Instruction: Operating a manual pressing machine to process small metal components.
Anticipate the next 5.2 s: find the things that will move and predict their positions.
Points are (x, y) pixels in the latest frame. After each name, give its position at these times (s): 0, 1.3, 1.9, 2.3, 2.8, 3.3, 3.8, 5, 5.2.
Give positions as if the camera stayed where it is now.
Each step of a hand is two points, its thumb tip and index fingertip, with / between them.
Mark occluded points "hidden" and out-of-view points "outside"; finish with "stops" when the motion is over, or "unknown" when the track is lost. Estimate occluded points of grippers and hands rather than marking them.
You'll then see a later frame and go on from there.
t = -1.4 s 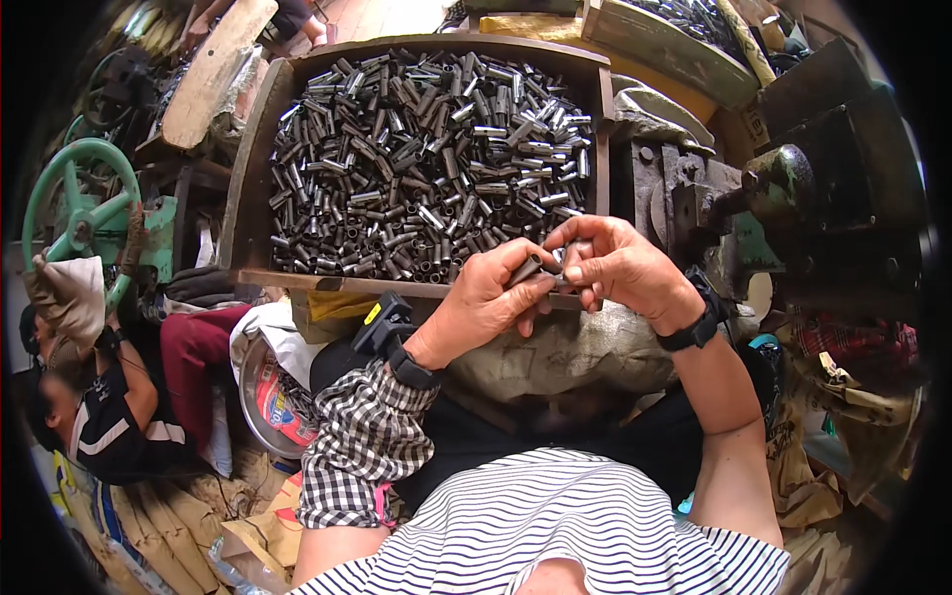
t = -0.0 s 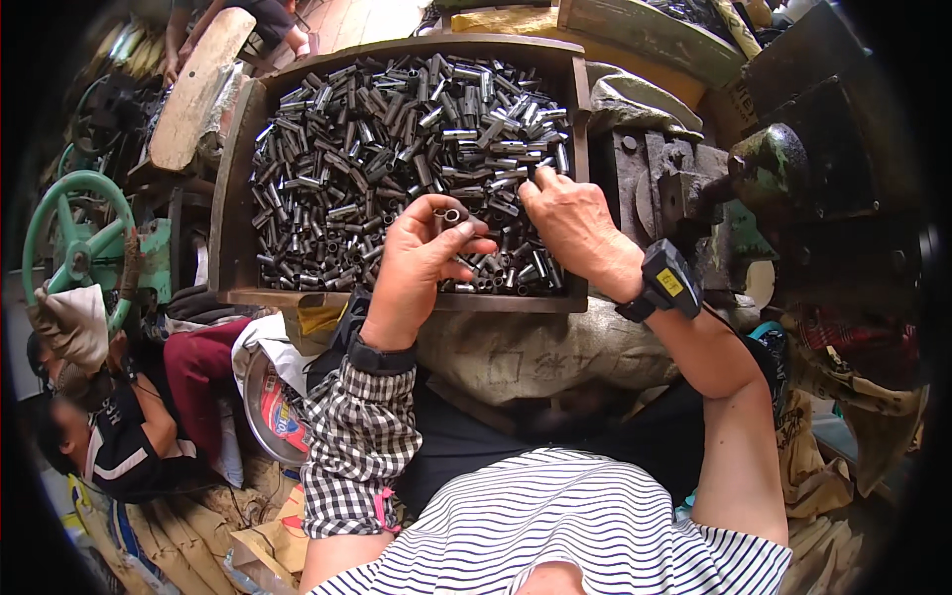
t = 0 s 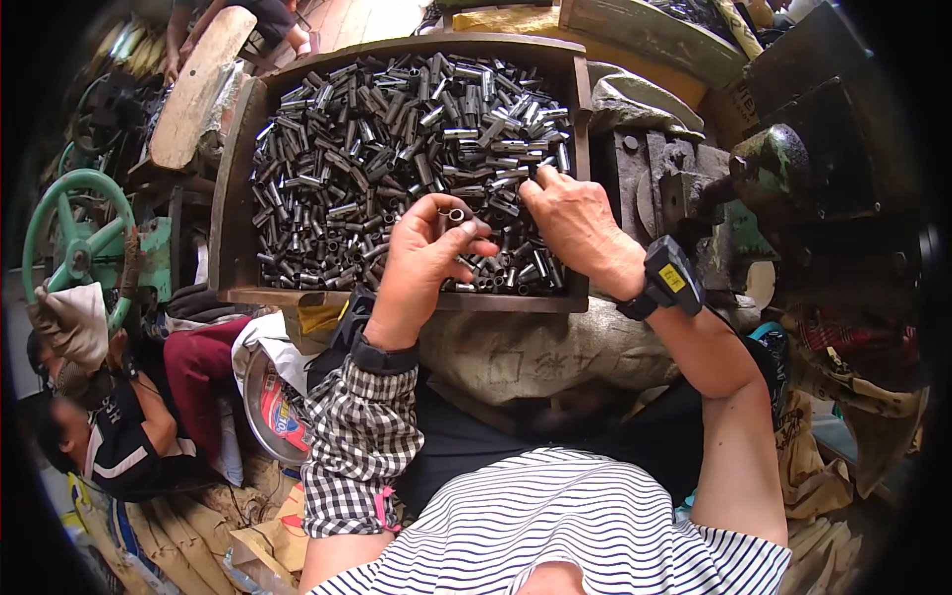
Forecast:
bunch of small metal sleeves: (455, 217) (509, 237) (503, 226) (510, 233) (511, 230) (513, 231) (522, 248) (548, 252) (619, 202)
left hand: (469, 227)/(468, 212) (539, 244)/(537, 234) (532, 232)/(535, 225) (539, 240)/(543, 235) (539, 238)/(542, 231) (541, 236)/(543, 232) (552, 261)/(549, 255) (561, 254)/(558, 242) (624, 207)/(621, 200)
right hand: (545, 207)/(540, 200) (574, 238)/(566, 225) (586, 228)/(583, 237) (572, 264)/(557, 260) (588, 224)/(583, 224) (590, 227)/(586, 231) (579, 247)/(579, 247) (880, 371)/(882, 343) (874, 340)/(873, 324)

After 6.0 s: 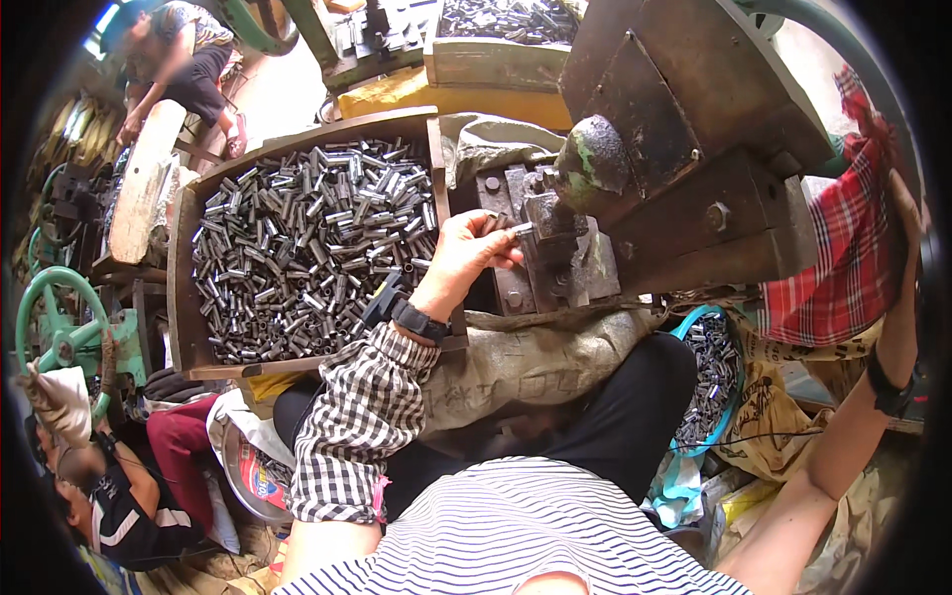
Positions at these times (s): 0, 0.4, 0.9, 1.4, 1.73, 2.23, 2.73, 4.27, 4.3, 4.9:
green press handwheel with red plaid cloth: (842, 155) (830, 176) (833, 176) (829, 167) (821, 177) (829, 171) (827, 167) (794, 51) (794, 51) hidden
left hand: (514, 231)/(508, 236) (521, 229)/(519, 227) (511, 243)/(507, 234) (515, 233)/(519, 221) (527, 228)/(524, 225) (501, 233)/(508, 212) (510, 230)/(517, 219) (375, 309)/(373, 301) (375, 306)/(374, 300) (387, 295)/(384, 293)
right hand: (904, 189)/(885, 156) (880, 253)/(890, 215) (887, 266)/(893, 227) (901, 246)/(898, 206) (802, 315)/(836, 278) (898, 217)/(880, 172) (889, 216)/(878, 173) (437, 277)/(437, 272) (436, 274)/(436, 269) (427, 297)/(436, 287)

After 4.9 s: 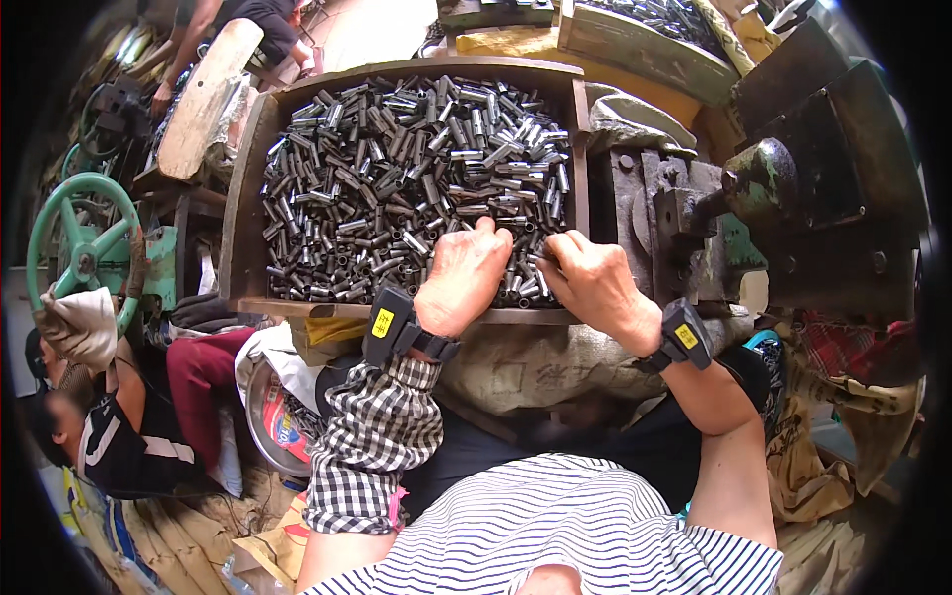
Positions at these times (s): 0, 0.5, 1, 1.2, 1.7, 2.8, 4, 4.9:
bunch of small metal sleeves: hidden (559, 257) (554, 257) (556, 257) (554, 256) (437, 223) hidden (514, 236)
left hand: (491, 253)/(490, 250) (517, 255)/(512, 242) (537, 271)/(542, 269) (527, 254)/(539, 250) (534, 247)/(543, 244) (433, 228)/(446, 211) (494, 256)/(491, 251) (521, 243)/(529, 242)
right hand: (546, 263)/(559, 254) (567, 267)/(567, 255) (569, 266)/(557, 237) (581, 248)/(576, 247) (578, 256)/(577, 248) (537, 200)/(538, 196) (564, 261)/(563, 258) (577, 238)/(574, 233)

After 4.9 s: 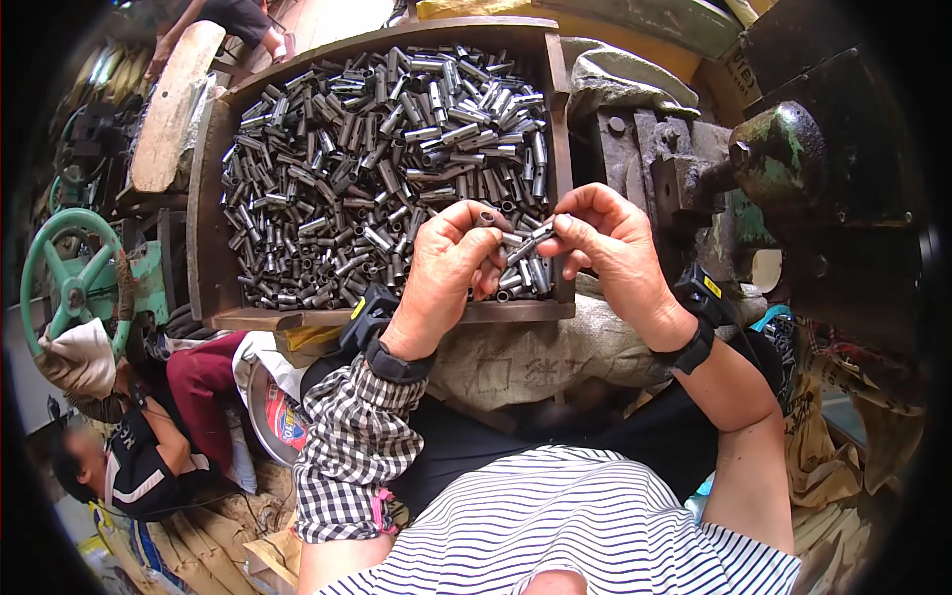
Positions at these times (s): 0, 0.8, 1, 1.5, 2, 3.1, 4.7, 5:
bunch of small metal sleeves: (486, 222) (507, 237) (525, 258) (465, 226) (466, 239) hidden (491, 240) (489, 233)
small metal sleeve: hidden hidden hidden hidden (499, 171) hidden (547, 248) (565, 238)
left hand: (495, 230)/(505, 228) (523, 243)/(526, 228) (529, 269)/(534, 238) (474, 236)/(479, 213) (468, 246)/(464, 233) (486, 251)/(470, 239) (524, 249)/(530, 241) (523, 242)/(529, 235)
right hand: (562, 220)/(558, 213) (564, 220)/(560, 223) (561, 233)/(560, 239) (517, 166)/(521, 163) (514, 182)/(523, 166) (530, 257)/(523, 244) (554, 252)/(542, 240) (572, 225)/(561, 216)

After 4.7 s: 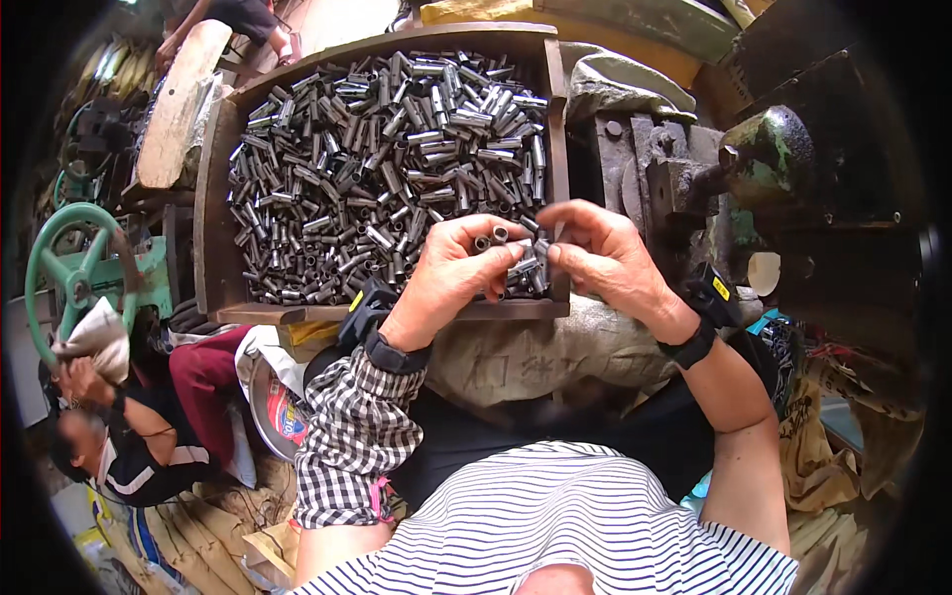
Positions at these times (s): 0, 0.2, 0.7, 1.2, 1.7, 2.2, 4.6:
bunch of small metal sleeves: (489, 239) (487, 232) (495, 233) (500, 240) (397, 241) (519, 226) (633, 184)
small metal sleeve: (543, 247) (561, 238) (543, 236) (539, 247) hidden hidden hidden
left hand: (521, 248)/(527, 241) (520, 242)/(526, 235) (526, 241)/(529, 234) (528, 248)/(529, 240) (430, 231)/(432, 219) (526, 221)/(525, 211) (641, 190)/(638, 183)
right hand: (549, 251)/(538, 240) (568, 225)/(557, 216) (571, 220)/(563, 223) (556, 237)/(554, 240) (790, 427)/(810, 395) (874, 340)/(888, 326) unknown

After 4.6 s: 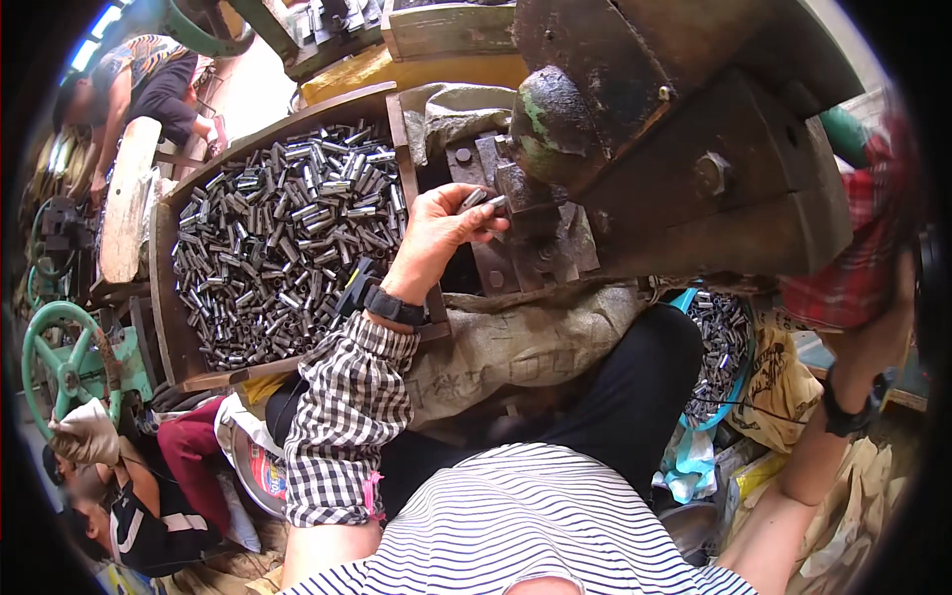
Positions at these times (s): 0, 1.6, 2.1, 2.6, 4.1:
left hand: (488, 206)/(490, 200) (494, 199)/(493, 195) (417, 228)/(410, 211) (359, 300)/(364, 285) (389, 291)/(385, 280)
right hand: (849, 281)/(878, 245) (877, 274)/(897, 241) (873, 244)/(883, 214) (572, 356)/(552, 350) (407, 295)/(404, 278)

